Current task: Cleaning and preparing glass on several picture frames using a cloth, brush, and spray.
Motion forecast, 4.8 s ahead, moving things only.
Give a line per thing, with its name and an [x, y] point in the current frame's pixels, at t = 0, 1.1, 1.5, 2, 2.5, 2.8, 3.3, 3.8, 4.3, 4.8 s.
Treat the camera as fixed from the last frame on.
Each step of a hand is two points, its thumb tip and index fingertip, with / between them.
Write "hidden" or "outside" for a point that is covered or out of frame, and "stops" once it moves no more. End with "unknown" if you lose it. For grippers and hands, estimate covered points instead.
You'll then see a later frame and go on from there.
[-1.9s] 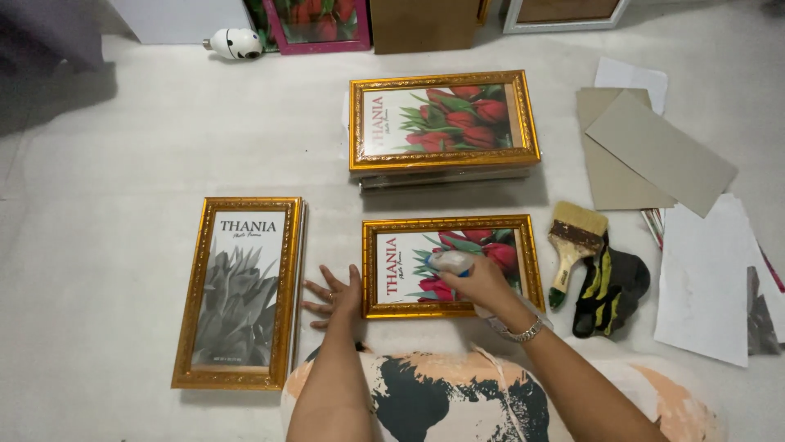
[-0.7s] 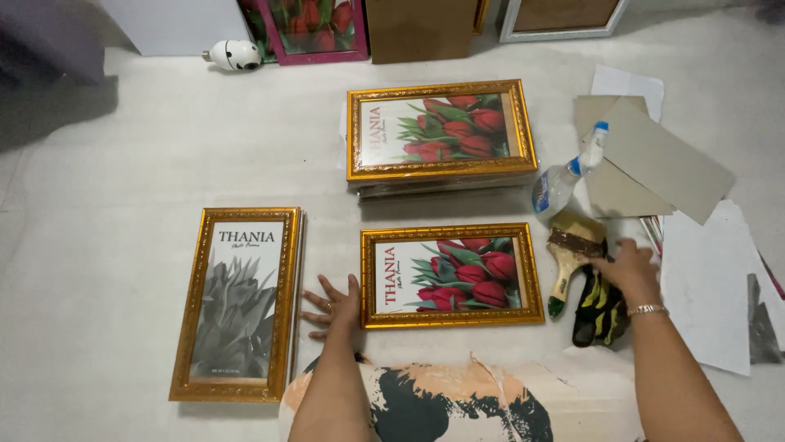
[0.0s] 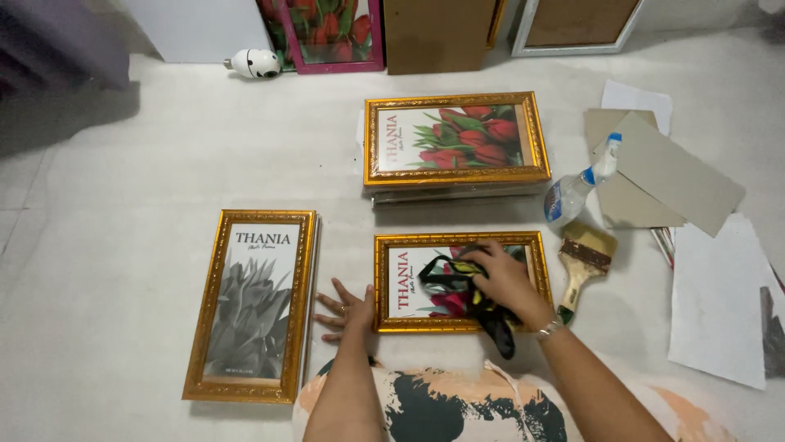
black and yellow cloth: [472, 295] [455, 314] [420, 313] [494, 291] [416, 287] [515, 286] [399, 285] [509, 284] [443, 286] [395, 282]
right hand: [479, 276]/[465, 259] [470, 320]/[453, 302] [426, 310]/[418, 302] [496, 291]/[493, 276] [422, 295]/[410, 275] [518, 274]/[516, 255] [400, 285]/[386, 265] [516, 269]/[518, 250] [445, 272]/[450, 251] [396, 272]/[394, 251]

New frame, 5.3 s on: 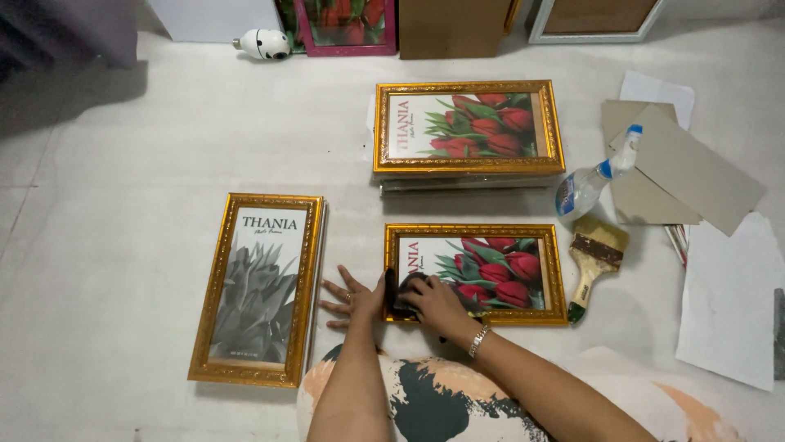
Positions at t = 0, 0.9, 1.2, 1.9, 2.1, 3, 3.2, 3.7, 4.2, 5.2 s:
black and yellow cloth: [408, 300] [447, 305] [474, 267] [501, 260] [494, 276] [513, 308] [520, 296] [519, 285] [518, 281] [524, 324]
right hand: [420, 313]/[406, 299] [462, 316]/[443, 306] [480, 262]/[463, 242] [510, 262]/[486, 246] [501, 281]/[480, 269] [526, 310]/[501, 298] [531, 296]/[509, 274] [529, 282]/[526, 258] [528, 276]/[529, 256] [517, 314]/[516, 297]

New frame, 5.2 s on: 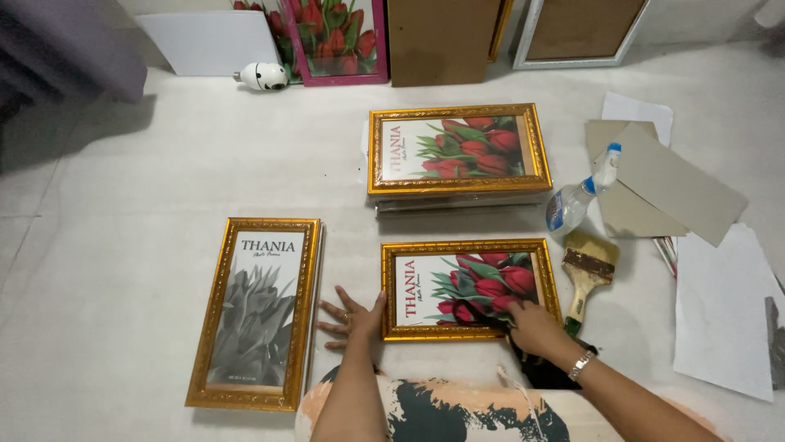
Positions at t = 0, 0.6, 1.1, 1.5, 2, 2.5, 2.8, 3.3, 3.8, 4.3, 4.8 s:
black and yellow cloth: [521, 339] [433, 335] [544, 322] [428, 315] [526, 301] [424, 310] [465, 298] [487, 295] [436, 296] [529, 299] [470, 299]
right hand: [513, 329]/[512, 312] [422, 337]/[416, 318] [523, 307]/[514, 281] [406, 314]/[394, 295] [524, 286]/[522, 265] [404, 308]/[396, 285] [457, 291]/[448, 266] [470, 283]/[475, 260] [424, 291]/[412, 262] [519, 286]/[526, 261] [448, 288]/[456, 260]

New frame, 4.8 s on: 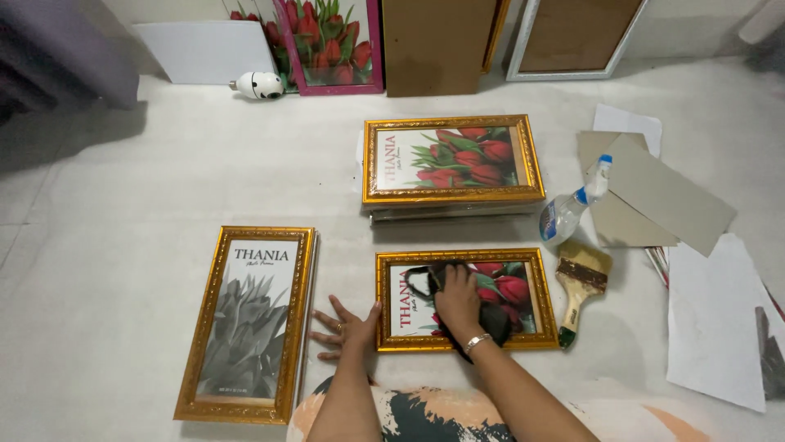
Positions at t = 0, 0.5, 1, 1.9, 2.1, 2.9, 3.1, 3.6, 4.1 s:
black and yellow cloth: [465, 306] [435, 301] [431, 305] [483, 289] [495, 322] [524, 318] [524, 290] [543, 336] [538, 323]
left hand: [378, 301]/[330, 299] [375, 303]/[329, 300] [376, 302]/[329, 297] [376, 300]/[328, 298] [377, 300]/[328, 299] [377, 300]/[329, 299] [377, 301]/[329, 299] [371, 314]/[342, 297] [384, 316]/[371, 304]
right hand: [443, 294]/[450, 266] [407, 311]/[389, 286] [415, 311]/[401, 290] [472, 294]/[447, 273] [487, 337]/[457, 324] [510, 313]/[487, 298] [508, 279]/[489, 261] [524, 324]/[506, 305] [526, 301]/[516, 284]

